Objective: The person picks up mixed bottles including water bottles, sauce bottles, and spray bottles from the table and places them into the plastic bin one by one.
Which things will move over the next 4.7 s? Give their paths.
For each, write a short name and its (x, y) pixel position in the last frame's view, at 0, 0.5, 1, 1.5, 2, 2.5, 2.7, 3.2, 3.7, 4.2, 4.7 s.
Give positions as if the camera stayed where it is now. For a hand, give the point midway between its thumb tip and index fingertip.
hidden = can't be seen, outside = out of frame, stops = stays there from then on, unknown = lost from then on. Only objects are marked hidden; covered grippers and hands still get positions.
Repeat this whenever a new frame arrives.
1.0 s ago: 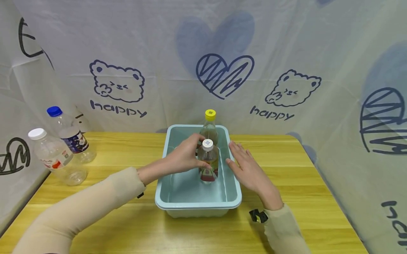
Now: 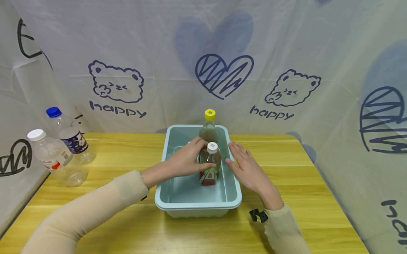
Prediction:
left hand: (211, 156) (206, 148) (183, 135) (137, 127) (89, 120) (26, 130) (24, 134) (49, 144) (54, 148) (55, 147) (59, 142)

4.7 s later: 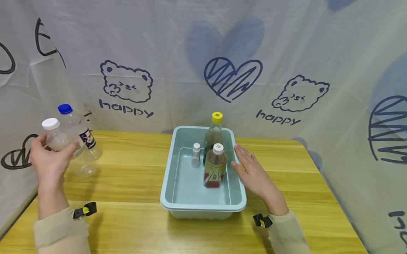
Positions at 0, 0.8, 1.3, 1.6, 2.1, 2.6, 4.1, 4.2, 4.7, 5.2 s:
clear water bottle with white cap: (70, 148) (94, 137) (114, 132) (125, 130) (143, 124) (167, 128) (193, 155) (193, 157) (194, 162) (193, 161)
left hand: (69, 138) (91, 122) (111, 118) (123, 118) (139, 114) (164, 118) (193, 146) (193, 148) (194, 152) (194, 151)

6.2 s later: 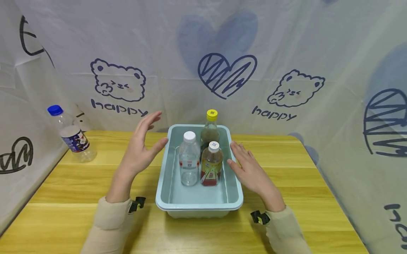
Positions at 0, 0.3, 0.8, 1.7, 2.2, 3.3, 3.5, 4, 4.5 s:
Pepsi bottle with blue cap: (72, 135) (72, 135) (72, 135) (72, 135) (70, 133) (70, 135) (71, 135) (77, 134) (83, 129)
left hand: (165, 126) (140, 118) (88, 114) (62, 123) (67, 122) (69, 123) (70, 123) (76, 121) (84, 116)

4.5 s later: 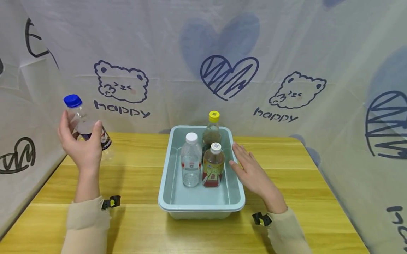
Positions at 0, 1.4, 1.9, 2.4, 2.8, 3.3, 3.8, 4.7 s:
Pepsi bottle with blue cap: (90, 129) (131, 134) (154, 146) (174, 163) (184, 173) (186, 178) stops
left hand: (88, 117) (126, 122) (148, 134) (171, 151) (184, 165) (186, 170) stops

